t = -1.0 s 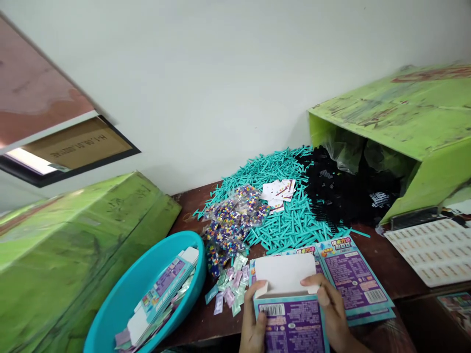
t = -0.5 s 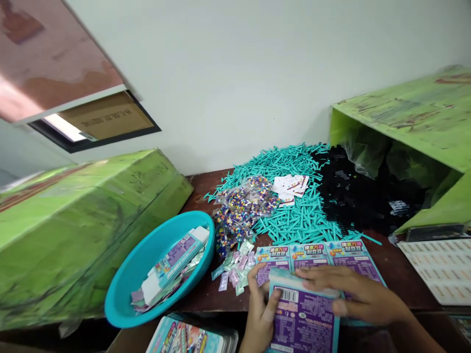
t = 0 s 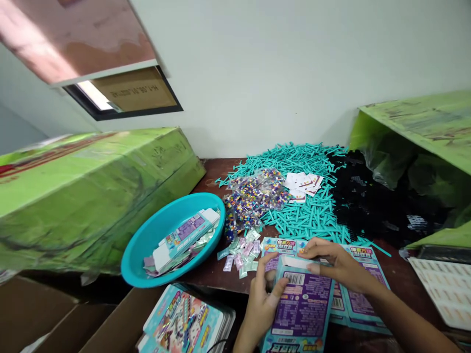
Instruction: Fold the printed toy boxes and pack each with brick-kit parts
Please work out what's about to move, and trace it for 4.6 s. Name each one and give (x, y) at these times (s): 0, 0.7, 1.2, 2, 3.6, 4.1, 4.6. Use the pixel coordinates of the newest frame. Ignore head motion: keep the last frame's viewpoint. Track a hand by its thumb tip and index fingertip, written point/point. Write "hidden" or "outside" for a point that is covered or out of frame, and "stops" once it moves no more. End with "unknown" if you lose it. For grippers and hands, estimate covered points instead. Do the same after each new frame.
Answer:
teal and purple toy box: (300, 308) (276, 317) (247, 317) (160, 310) (178, 276) (181, 269) (191, 264)
white instruction card: hidden hidden hidden hidden hidden (282, 185) (296, 200)
left hand: (284, 276)/(277, 255) (257, 268)/(263, 255) (223, 271)/(233, 265) (160, 341)/(132, 341) (181, 295)/(174, 297) (189, 286)/(181, 289) (193, 282)/(188, 283)
right hand: (304, 268)/(296, 261) (288, 272)/(274, 258) (255, 259)/(254, 268) (229, 220)/(233, 219) (270, 199)/(271, 201) unknown

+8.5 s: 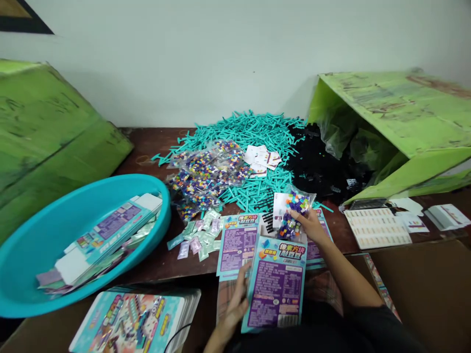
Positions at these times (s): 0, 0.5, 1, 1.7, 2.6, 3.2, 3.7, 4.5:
teal and purple toy box: (277, 284) (272, 303) (273, 301) (270, 288) (269, 285) (263, 288) (257, 297) (227, 247)
bag of colorful bricks: (295, 214) (284, 221) (278, 225) hidden hidden hidden hidden hidden
white instruction card: (280, 208) (269, 214) (263, 226) hidden hidden hidden hidden hidden
black studded baseplate: (269, 220) (256, 218) (257, 235) (263, 240) hidden hidden hidden hidden
left hand: (250, 297)/(253, 261) (254, 216)/(250, 203) (256, 224)/(257, 213) (268, 258)/(250, 234) (266, 266)/(260, 250) (260, 250)/(262, 248) (261, 268)/(263, 252) (237, 231)/(224, 208)
right hand: (289, 211)/(289, 202) (279, 218)/(283, 207) (273, 234)/(280, 218) (281, 238)/(282, 240) (288, 247)/(281, 247) (280, 251)/(279, 243) (284, 254)/(280, 253) (254, 229)/(267, 208)

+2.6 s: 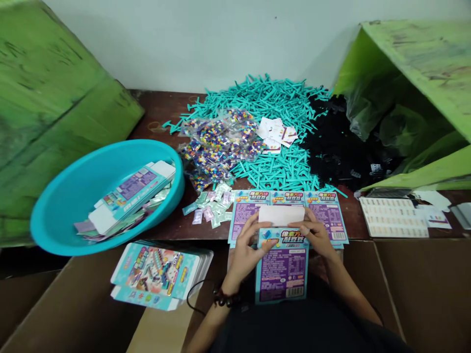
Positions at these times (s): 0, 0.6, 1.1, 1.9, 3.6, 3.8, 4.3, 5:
teal and purple toy box: (283, 263) (277, 267) (269, 275) (232, 225) (225, 203) stops
teal and purple toy box: (132, 190) (132, 190) (132, 190) (132, 190) (141, 185) (136, 188) (274, 209) (264, 247)
left hand: (275, 241)/(270, 226) (270, 226)/(272, 225) (271, 243)/(273, 229) (248, 205)/(235, 181) (149, 181)/(140, 186) (118, 179)/(119, 181) (261, 247)/(253, 220) (232, 244)/(233, 206)
right hand: (299, 227)/(291, 225) (290, 230)/(289, 222) (295, 233)/(291, 232) (265, 205)/(279, 186) (289, 232)/(286, 222) (284, 234)/(280, 223) (290, 217)/(290, 205) (279, 232)/(284, 207)

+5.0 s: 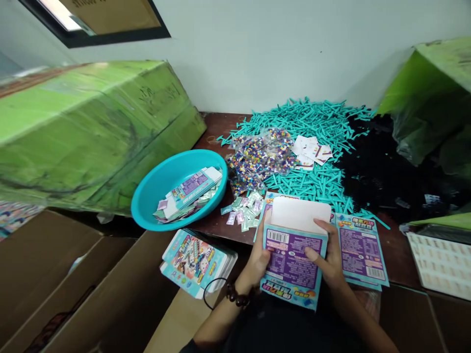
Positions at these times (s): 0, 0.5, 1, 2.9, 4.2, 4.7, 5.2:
teal and purple toy box: (293, 258) (291, 257) (279, 263) (194, 250) hidden hidden hidden
bag of colorful bricks: hidden hidden hidden (295, 139) (308, 147) (340, 146) (381, 145)
white instruction card: hidden hidden hidden hidden (302, 145) (333, 146) (370, 147)
left hand: (265, 247)/(266, 212) (268, 233)/(273, 222) (265, 239)/(258, 212) (171, 256)/(185, 246) unknown
right hand: (307, 246)/(315, 223) (312, 226)/(311, 200) (285, 241)/(283, 238) (289, 136)/(294, 136) (308, 141)/(309, 140) unknown

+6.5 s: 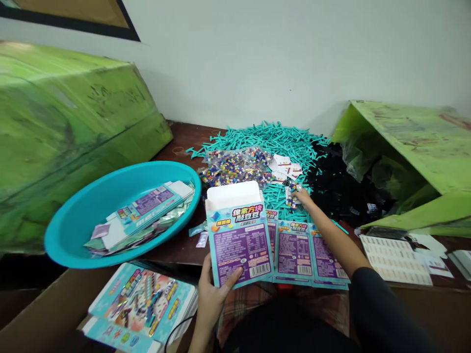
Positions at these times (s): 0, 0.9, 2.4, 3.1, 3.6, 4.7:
teal and purple toy box: (239, 242) (278, 260) (283, 294) (289, 287) (294, 281) (293, 288)
bag of colorful bricks: (294, 194) (301, 206) hidden hidden hidden hidden
white instruction card: (288, 194) (286, 204) hidden hidden hidden hidden
black studded baseplate: (287, 183) (286, 188) (280, 252) (288, 245) (296, 253) (308, 281)
left hand: (238, 264)/(222, 251) (269, 282)/(253, 254) (274, 254)/(271, 248) (287, 288)/(264, 248) (291, 301)/(262, 251) (268, 310)/(258, 286)
right hand: (290, 188)/(290, 189) (295, 216)/(296, 200) (289, 253)/(282, 245) (292, 245)/(296, 244) (302, 252)/(303, 248) (320, 278)/(309, 270)

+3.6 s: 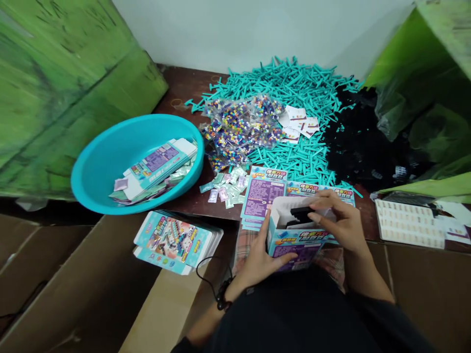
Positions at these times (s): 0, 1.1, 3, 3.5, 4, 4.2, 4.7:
teal and purple toy box: (297, 238) (295, 249) hidden (290, 261) (283, 249) (281, 246) (290, 253)
black studded baseplate: (301, 214) (313, 246) (313, 270) (291, 271) (267, 258) hidden hidden
left hand: (293, 253)/(266, 209) (269, 260)/(256, 245) unknown
right hand: (309, 214)/(310, 209) (328, 243)/(316, 235) (333, 265)/(317, 266) (315, 266)/(295, 264) (289, 269)/(278, 248) (304, 249)/(300, 232) (300, 232)/(291, 223)

